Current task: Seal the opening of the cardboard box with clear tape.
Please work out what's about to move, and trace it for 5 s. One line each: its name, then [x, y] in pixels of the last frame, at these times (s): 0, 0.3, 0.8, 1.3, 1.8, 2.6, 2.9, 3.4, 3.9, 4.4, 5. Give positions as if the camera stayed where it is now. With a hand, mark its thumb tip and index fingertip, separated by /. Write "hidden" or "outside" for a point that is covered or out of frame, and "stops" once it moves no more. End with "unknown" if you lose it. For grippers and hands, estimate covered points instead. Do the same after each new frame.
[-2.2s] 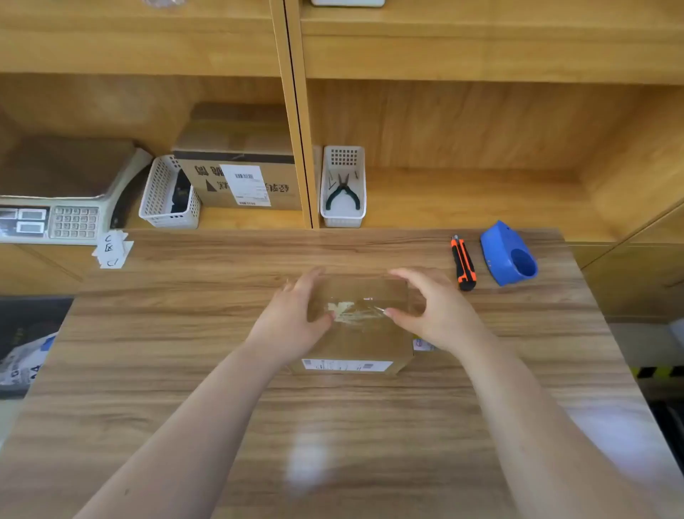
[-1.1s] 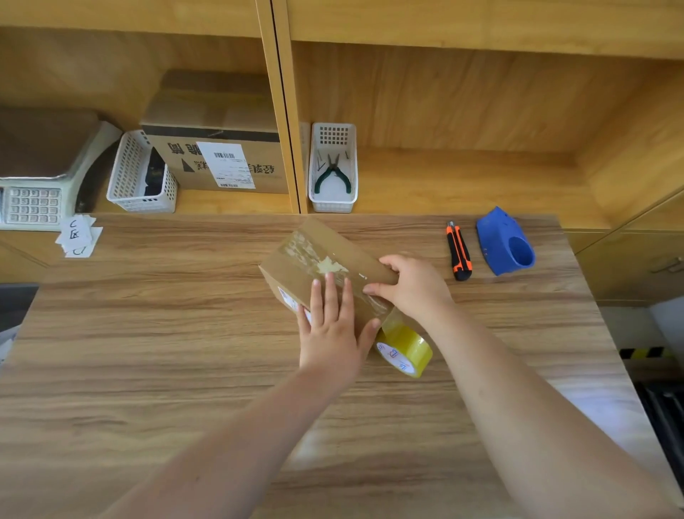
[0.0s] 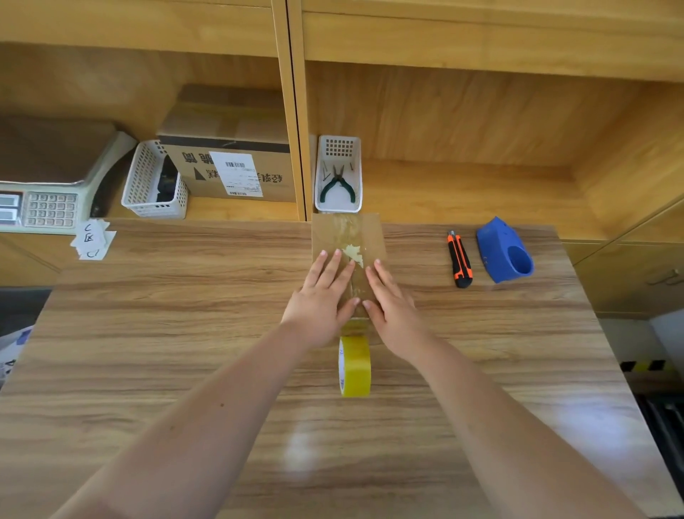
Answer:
roll of yellowish clear tape: [355, 366] [355, 366] [355, 366] [355, 366] [355, 366] [355, 366] [355, 366] [355, 366] [356, 365] [352, 382] [358, 387]
orange and black utility knife: [460, 259] [460, 259] [460, 259] [464, 253] [460, 253] [459, 266] [462, 259] [451, 292] [440, 298] [449, 323] [453, 331]
left hand: [356, 295]/[349, 259] [355, 299]/[352, 272] [373, 290]/[380, 278] [377, 286]/[380, 276] [429, 283]/[438, 285] [441, 285]/[453, 289] [431, 285]/[445, 285] [369, 324]/[389, 326] [349, 369]/[340, 362] [355, 380]/[351, 374] [358, 422]/[358, 378]
right hand: [366, 300]/[368, 266] [372, 302]/[374, 267] [428, 300]/[426, 271] [460, 279]/[467, 255] [459, 275]/[466, 260] [457, 271]/[453, 276] [463, 277]/[457, 264] [467, 287]/[450, 303] [442, 316]/[432, 306] [450, 317]/[434, 320] [453, 339]/[442, 324]

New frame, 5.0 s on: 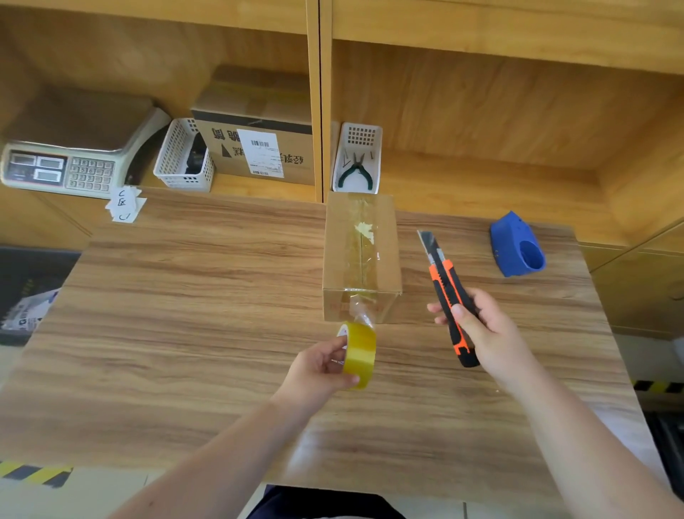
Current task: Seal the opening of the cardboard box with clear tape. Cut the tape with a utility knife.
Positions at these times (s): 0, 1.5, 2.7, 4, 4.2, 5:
roll of yellowish clear tape: [357, 354] [361, 367] [330, 372] [324, 372] stops
orange and black utility knife: [452, 304] [422, 320] [392, 387] [404, 395] stops
left hand: [354, 383]/[358, 344] [363, 378]/[365, 351] [317, 398]/[328, 377] [354, 295]/[356, 264] [355, 297]/[356, 265] [363, 304]/[360, 259]
right hand: [451, 310]/[441, 295] [424, 324]/[429, 320] [405, 409]/[404, 374] [365, 299]/[367, 271] [368, 303]/[368, 270] [364, 317]/[370, 277]

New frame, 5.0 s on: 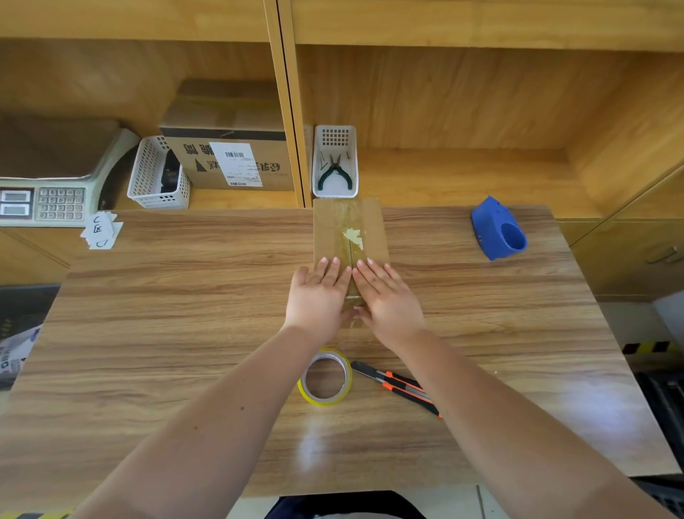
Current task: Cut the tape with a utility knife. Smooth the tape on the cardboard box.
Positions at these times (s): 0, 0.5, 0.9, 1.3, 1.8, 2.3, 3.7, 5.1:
roll of yellowish clear tape: [325, 378] [325, 378] [325, 378] [329, 377] [336, 372] [335, 366] [338, 343] [353, 334]
left hand: [356, 304]/[348, 260] [337, 312]/[343, 270] [341, 324]/[344, 266] [337, 368]/[336, 329] [342, 383]/[351, 341] [339, 360]/[333, 319] [337, 320]/[342, 322] [351, 277]/[356, 288]
right hand: [359, 317]/[360, 277] [376, 302]/[357, 269] [365, 328]/[359, 272] [353, 400]/[363, 354] [336, 405]/[352, 367] [350, 372]/[354, 357] [345, 282]/[346, 289] [375, 292]/[382, 263]

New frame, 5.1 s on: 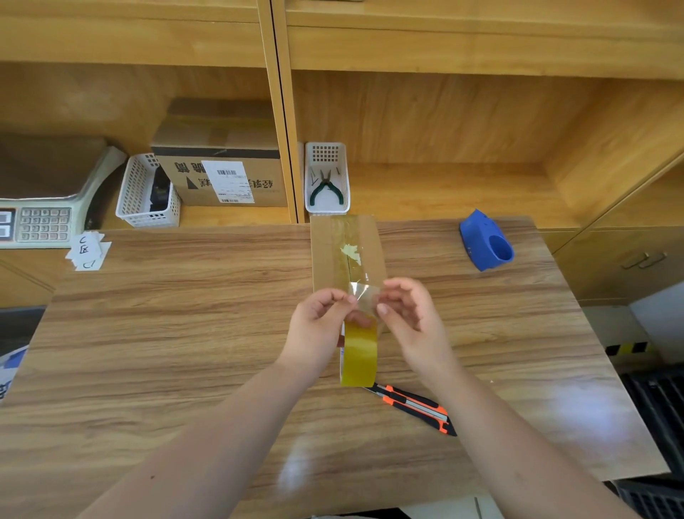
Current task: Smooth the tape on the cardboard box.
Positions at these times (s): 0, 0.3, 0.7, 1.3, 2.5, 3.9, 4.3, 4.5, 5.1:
roll of yellowish clear tape: [358, 352] [361, 354] [367, 354] [363, 349] [362, 353] [379, 353] [379, 353] [380, 351] [379, 346]
left hand: [354, 295]/[359, 306] [353, 295]/[358, 305] [357, 295]/[364, 313] [357, 304]/[359, 316] [351, 311]/[359, 320] [364, 301]/[365, 310] [377, 316]/[368, 304] [379, 323]/[371, 316] [380, 314]/[340, 287]
right hand: [378, 309]/[383, 280] [378, 316]/[367, 298] [372, 314]/[371, 298] [388, 295]/[382, 282] [369, 313]/[362, 301] [373, 318]/[370, 311] [376, 319]/[372, 313] [375, 316]/[372, 309] [378, 309]/[373, 308]

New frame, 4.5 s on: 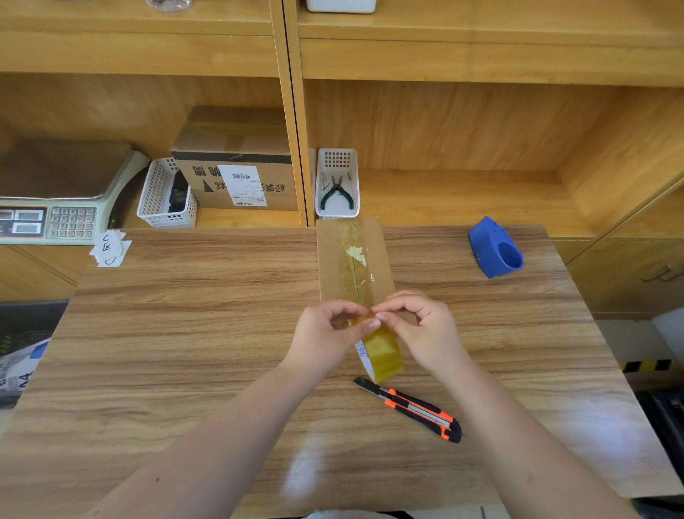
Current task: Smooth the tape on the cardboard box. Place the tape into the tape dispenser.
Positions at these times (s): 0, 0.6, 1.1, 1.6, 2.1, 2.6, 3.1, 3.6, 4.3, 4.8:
roll of yellowish clear tape: [379, 351] [378, 345] [382, 323] [375, 291] [367, 270] [368, 277] [420, 270] [475, 261] [516, 254] [537, 245]
left hand: [379, 323]/[372, 316] [380, 315]/[343, 288] [387, 314]/[367, 284] [382, 296]/[373, 267] [373, 290]/[337, 227] [374, 301]/[345, 233] [444, 302]/[403, 229] [512, 290]/[470, 226] [546, 277]/[517, 222] [554, 260]/[538, 212]
right hand: [376, 316]/[373, 309] [379, 310]/[373, 308] [392, 289]/[389, 288] [389, 275]/[397, 246] [388, 280]/[395, 247] [386, 305]/[401, 258] [432, 300]/[447, 245] [490, 287]/[503, 237] [526, 276]/[549, 234] [537, 262]/[565, 238]

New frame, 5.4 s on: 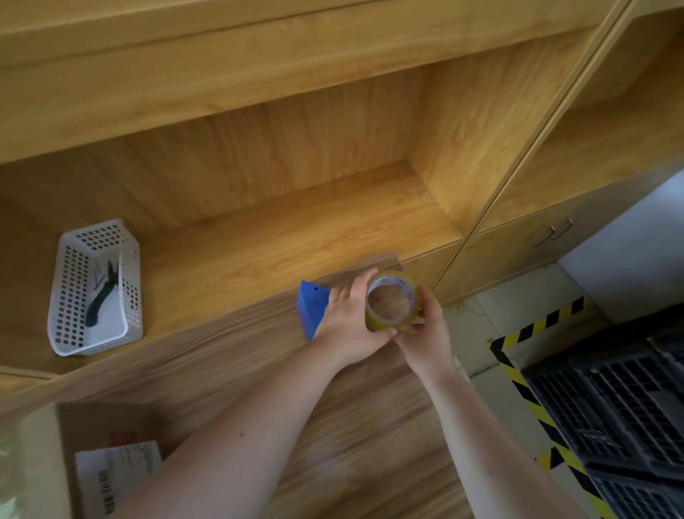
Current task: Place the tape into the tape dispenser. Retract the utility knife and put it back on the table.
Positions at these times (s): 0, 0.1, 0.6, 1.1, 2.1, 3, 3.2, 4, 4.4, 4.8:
left hand: [398, 329]/[374, 266] [398, 331]/[380, 268] [387, 330]/[375, 275] [359, 329]/[364, 283] [238, 476]/[233, 411] outside outside outside outside outside
right hand: [388, 328]/[414, 290] [392, 325]/[407, 292] [376, 333]/[407, 295] [386, 337]/[400, 305] [293, 477]/[301, 431] outside outside outside outside outside

